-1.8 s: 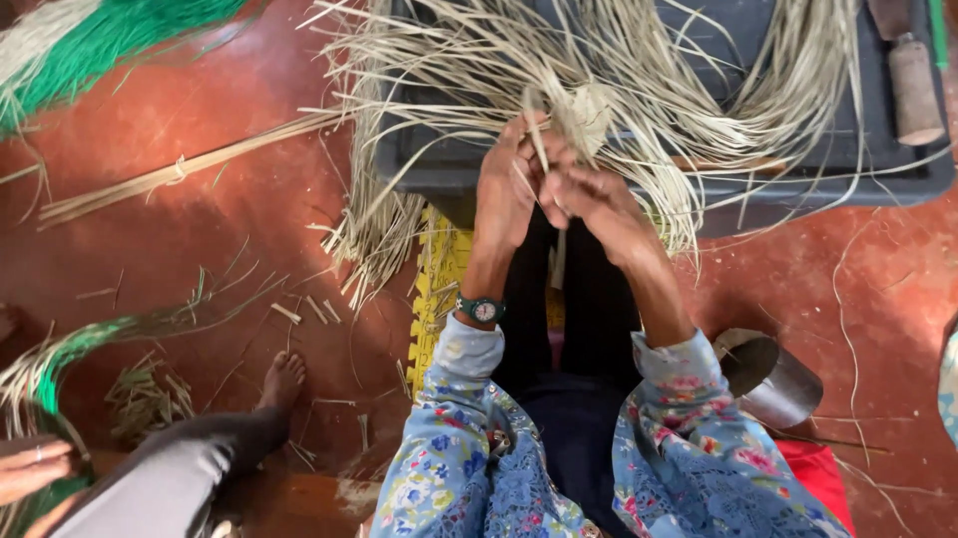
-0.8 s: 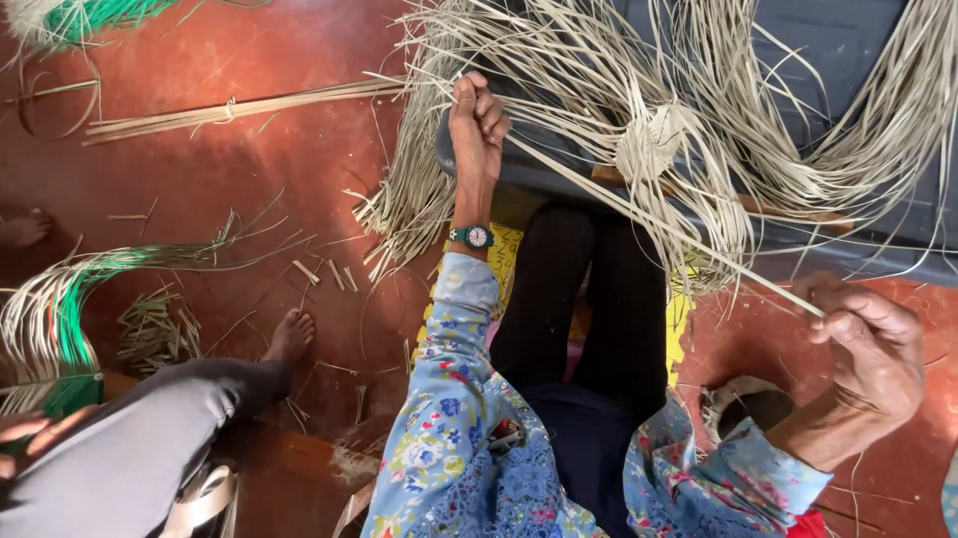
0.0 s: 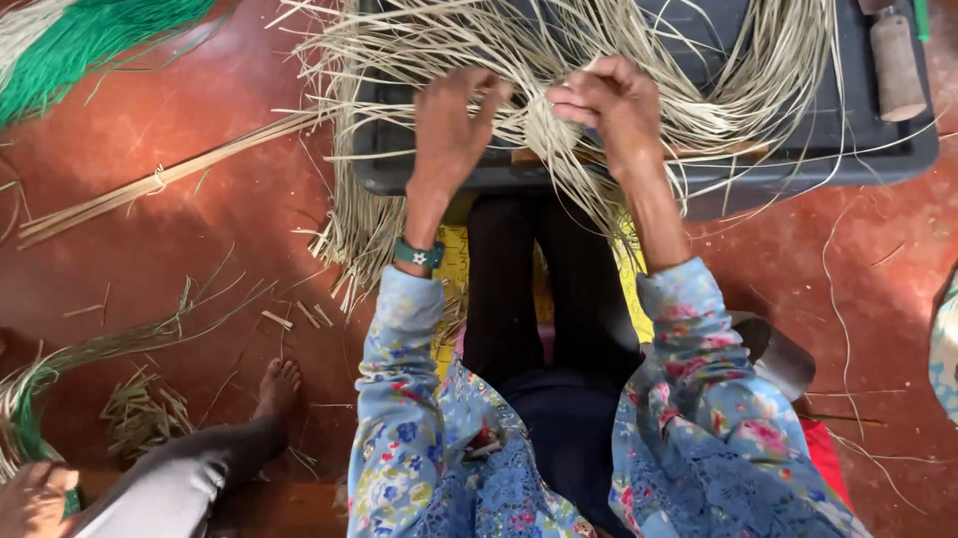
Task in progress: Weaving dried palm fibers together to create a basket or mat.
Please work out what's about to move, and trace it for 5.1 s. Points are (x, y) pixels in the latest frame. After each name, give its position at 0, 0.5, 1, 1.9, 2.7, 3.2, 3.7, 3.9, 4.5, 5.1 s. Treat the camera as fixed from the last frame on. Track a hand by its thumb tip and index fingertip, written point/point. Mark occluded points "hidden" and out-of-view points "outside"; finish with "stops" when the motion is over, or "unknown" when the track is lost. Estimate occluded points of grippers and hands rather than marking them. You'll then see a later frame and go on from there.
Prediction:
partly woven palm fiber basket with long loose strands: (551, 120) (540, 118) (539, 114) (541, 129) (532, 138) (534, 133) (544, 121) (534, 127) (537, 132) (542, 128)
left hand: (513, 81)/(504, 94) (527, 96)/(532, 102) (526, 93)/(522, 96) (514, 119)/(515, 127) (503, 129)/(510, 135) (515, 122)/(511, 129) (507, 115)/(510, 123) (504, 118)/(507, 123) (499, 117)/(506, 122) (510, 114)/(506, 133)
right hand: (573, 80)/(575, 77) (546, 88)/(555, 92) (542, 91)/(543, 94) (543, 129)/(543, 112) (532, 111)/(493, 109) (514, 122)/(509, 116) (514, 38)/(502, 27) (520, 121)/(504, 108) (545, 110)/(511, 126) (514, 88)/(519, 94)

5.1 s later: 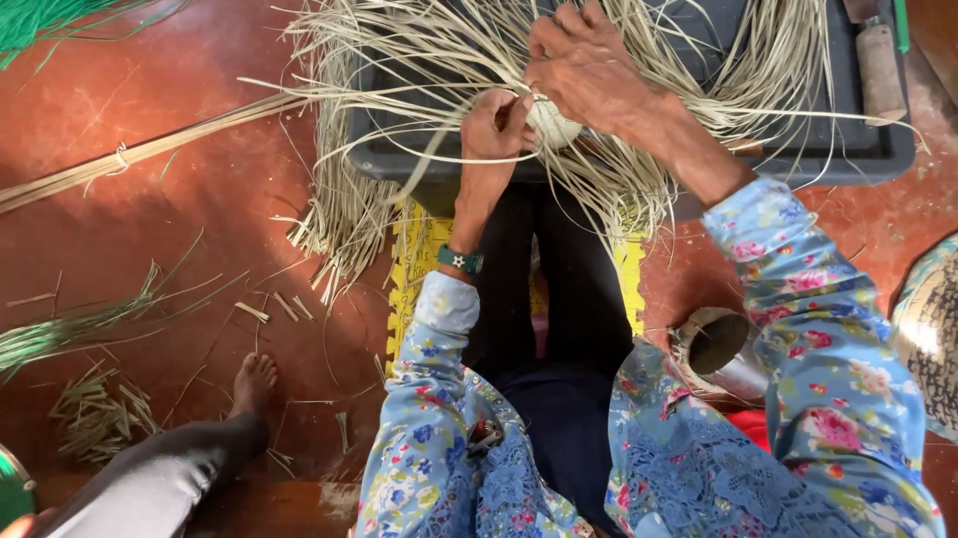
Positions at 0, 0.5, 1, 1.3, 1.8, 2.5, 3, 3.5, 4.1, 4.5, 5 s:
partly woven palm fiber basket with long loose strands: (557, 117) (569, 108) (571, 108) (560, 112) (567, 111) (552, 91) (574, 106) (565, 113) (571, 95) (601, 67) (578, 75)
left hand: (532, 98)/(525, 118) (527, 99)/(520, 117) (538, 112)/(532, 124) (530, 113)/(525, 130) (547, 121)/(543, 118) (537, 114)/(525, 126) (469, 167)/(487, 123) (535, 136)/(516, 131) (548, 100)/(518, 110) (579, 84)/(572, 89) (553, 91)/(537, 105)
right hand: (533, 73)/(538, 80) (574, 177)/(561, 163) (526, 204)/(520, 177) (804, 121)/(757, 108) (582, 145)/(583, 131) (552, 133)/(539, 96) (504, 164)/(501, 159) (455, 207)/(432, 206) (494, 188)/(495, 159) (623, 160)/(615, 97) (584, 124)/(584, 106)

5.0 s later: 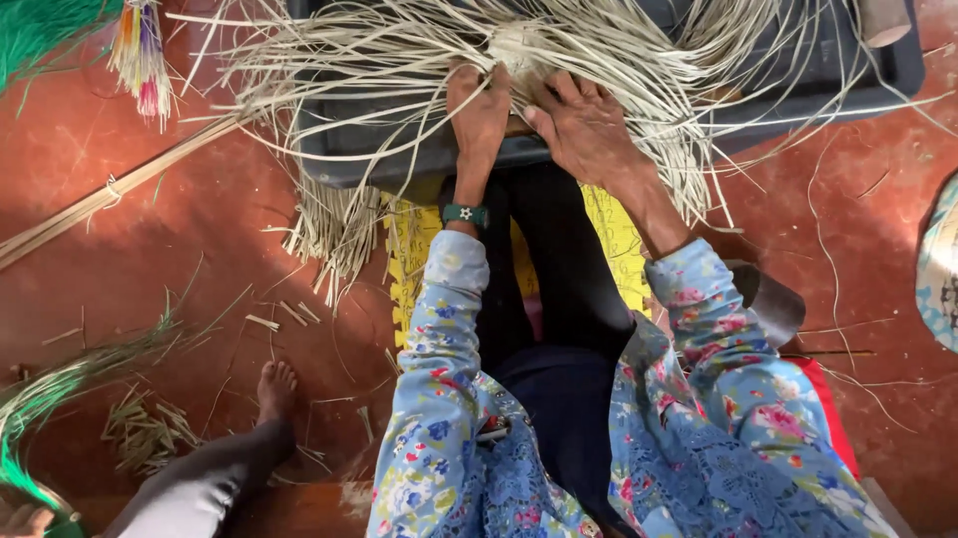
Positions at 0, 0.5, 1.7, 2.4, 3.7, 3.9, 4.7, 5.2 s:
partly woven palm fiber basket with long loose strands: (521, 54) (506, 48) (518, 85) (518, 99) (485, 111) (488, 110) (506, 119) (514, 123)
left hand: (502, 71)/(488, 90) (497, 65)/(473, 94) (489, 112)/(485, 111) (465, 180)/(462, 164) (467, 162)/(472, 168) (471, 159)/(470, 165) (481, 153)/(471, 183) (478, 161)/(479, 170)
right hand: (529, 113)/(530, 88) (511, 90)/(514, 59) (500, 188)/(524, 123) (546, 155)/(512, 124) (467, 141)/(458, 146) (464, 139)/(463, 146) (532, 158)/(519, 162) (515, 177)/(505, 180)

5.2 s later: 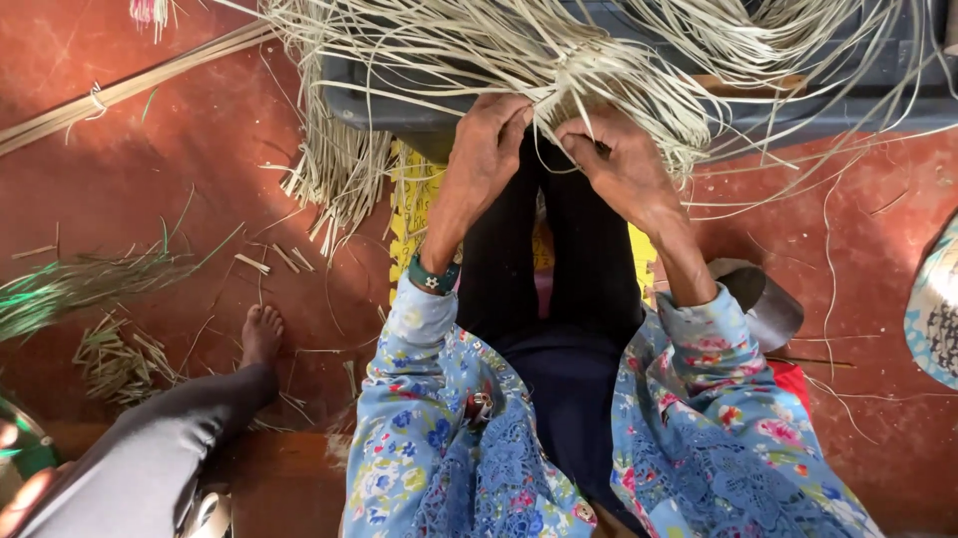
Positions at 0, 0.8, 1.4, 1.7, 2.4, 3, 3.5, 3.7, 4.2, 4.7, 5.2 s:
partly woven palm fiber basket with long loose strands: (578, 78) (578, 88) (579, 94) (580, 94) (562, 99) (566, 102) (574, 108) (575, 107) (589, 102) stops
left hand: (530, 116)/(529, 127) (536, 122)/(543, 117) (538, 129)/(544, 121) (537, 131)/(543, 127) (536, 134)/(540, 136) (536, 134)/(545, 125) (544, 136)/(550, 109) (541, 132)/(545, 131) (548, 126)/(542, 136) (545, 126)/(532, 152) (549, 122)/(548, 134)
right hand: (567, 140)/(555, 142) (553, 131)/(554, 147) (563, 146)/(553, 148) (562, 150)/(562, 153) (531, 121)/(535, 121) (533, 116)/(530, 108) (541, 142)/(541, 124) (568, 159)/(564, 147) (571, 164)/(563, 174) (577, 153)/(561, 145) (589, 150)/(579, 136)

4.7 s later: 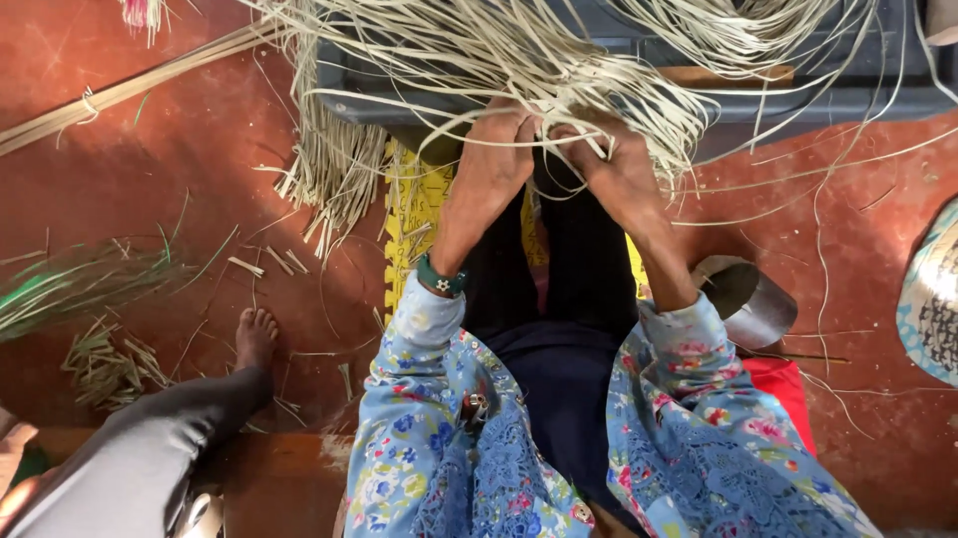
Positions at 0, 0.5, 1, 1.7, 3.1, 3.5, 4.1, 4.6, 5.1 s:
left hand: (538, 116)/(526, 142) (542, 111)/(541, 123) (551, 116)/(556, 115) (542, 125)/(550, 110) (544, 121)/(549, 108) (542, 121)/(550, 110) (545, 118)/(554, 95) (548, 113)/(542, 124) (544, 115)/(539, 126)
right hand: (570, 143)/(554, 135) (581, 141)/(571, 128) (573, 136)/(563, 120) (561, 142)/(568, 129) (563, 104)/(550, 90) (547, 95)/(562, 106) (539, 88)/(546, 92) (600, 87)/(584, 70) (575, 138)/(574, 135)

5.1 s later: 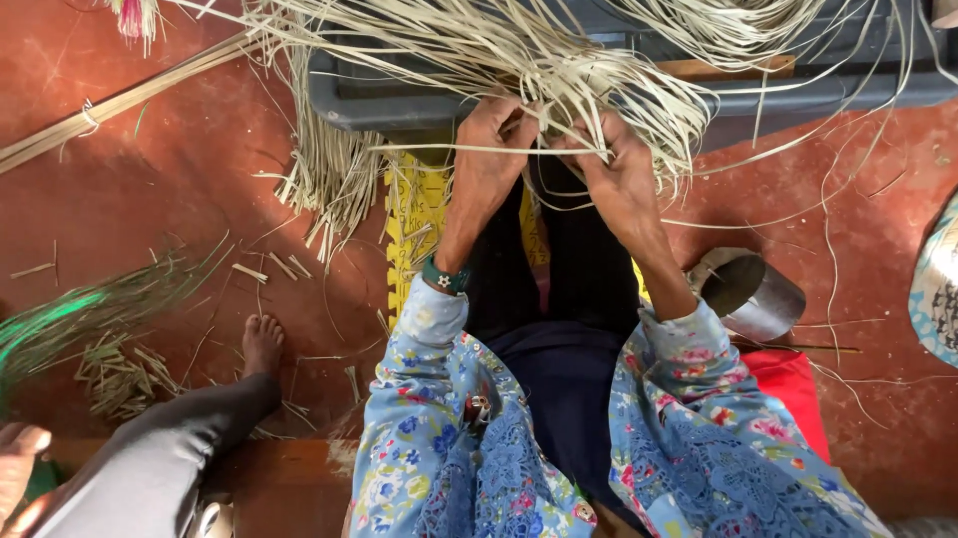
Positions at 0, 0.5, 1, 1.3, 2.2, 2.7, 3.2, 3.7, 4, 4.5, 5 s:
partly woven palm fiber basket with long loose strands: (569, 90) (565, 103) (563, 105) (572, 91) (559, 83) (547, 83) (573, 85) (582, 86) (579, 84) (574, 90) (566, 90)
left hand: (536, 118)/(532, 129) (541, 115)/(545, 119) (542, 114)/(534, 133) (548, 124)/(546, 125) (544, 122)/(553, 97) (538, 115)/(550, 94) (537, 106)/(536, 105) (547, 104)/(541, 116) (548, 105)/(548, 110) (541, 112)/(544, 107) (548, 120)/(558, 105)
right hand: (568, 140)/(567, 138) (600, 112)/(613, 63) (644, 88)/(628, 72) (602, 128)/(582, 153) (572, 100)/(571, 78) (547, 109)/(549, 90) (554, 129)/(560, 127) (574, 135)/(564, 121) (566, 127)/(572, 138) (560, 124)/(568, 129) (546, 118)/(541, 98)

